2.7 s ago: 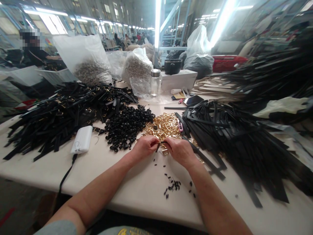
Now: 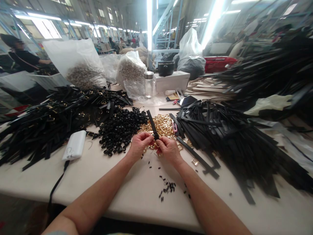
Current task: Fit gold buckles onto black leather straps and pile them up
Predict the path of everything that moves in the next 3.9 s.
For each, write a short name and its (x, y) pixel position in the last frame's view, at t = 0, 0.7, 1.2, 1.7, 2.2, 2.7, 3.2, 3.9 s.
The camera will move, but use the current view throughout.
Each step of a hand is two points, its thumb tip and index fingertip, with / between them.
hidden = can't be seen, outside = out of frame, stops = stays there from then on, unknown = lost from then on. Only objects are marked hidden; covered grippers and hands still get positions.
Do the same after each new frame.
black leather strap: (153, 127) (152, 133) (151, 129) (145, 139) (145, 138) (146, 132) (147, 135) (147, 131)
left hand: (155, 137)/(151, 139) (156, 144)/(156, 141) (152, 140)/(153, 137) (155, 151)/(156, 145) (151, 140)/(154, 140) (154, 136)/(158, 136) (152, 140)/(155, 136) (151, 138)/(158, 134)
right hand: (156, 140)/(156, 144) (156, 144)/(154, 146) (155, 142)/(155, 145) (154, 149)/(155, 153) (157, 146)/(156, 150) (156, 142)/(152, 139) (155, 142)/(153, 141) (153, 142)/(155, 149)

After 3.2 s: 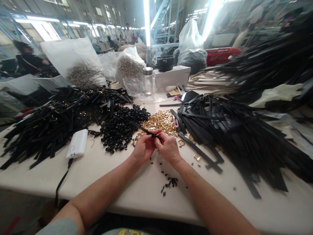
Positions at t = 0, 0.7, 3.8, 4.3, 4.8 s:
black leather strap: (148, 132) (147, 128) (147, 138) (147, 133) (147, 134)
left hand: (152, 136)/(156, 132) (151, 135)/(158, 130) (157, 137)/(155, 139) (155, 142)/(157, 135) (155, 142)/(157, 136)
right hand: (156, 139)/(153, 138) (154, 138)/(155, 145) unknown

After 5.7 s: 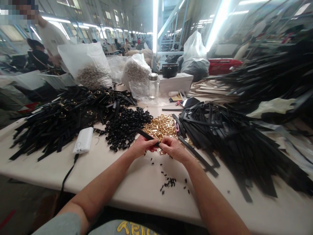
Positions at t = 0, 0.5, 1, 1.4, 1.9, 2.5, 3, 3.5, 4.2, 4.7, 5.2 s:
black leather strap: (198, 156) (198, 156) (198, 156) (198, 156) (181, 141) (157, 142) (159, 140) (159, 143) (159, 139) (157, 139) (155, 141)
left hand: (158, 140)/(157, 142) (155, 133)/(155, 137) (115, 105)/(115, 105) (97, 95)/(99, 95) (146, 134)/(148, 133) (154, 139)/(153, 139) (153, 139)/(152, 138) (156, 143)/(157, 141) (150, 135)/(149, 142) (151, 137)/(150, 142) (153, 140)/(151, 147)
right hand: (158, 144)/(162, 147) (166, 132)/(163, 138) (170, 135)/(170, 136) (184, 128)/(184, 132) (184, 143)/(186, 144) (157, 145)/(158, 142) (158, 143)/(158, 140) (157, 143)/(158, 145) (158, 143)/(160, 141) (157, 142)/(157, 139) (159, 142)/(162, 146)

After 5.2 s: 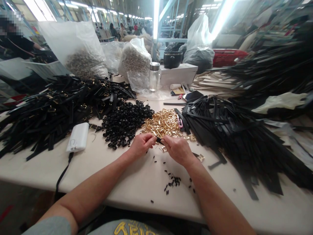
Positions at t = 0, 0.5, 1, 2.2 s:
left hand: (157, 138)/(154, 145) (157, 139)/(156, 146) (155, 137)/(154, 142) (158, 139)/(154, 138)
right hand: (163, 139)/(165, 143) (166, 138)/(162, 132) (157, 145)/(159, 138) (157, 142)/(158, 139)

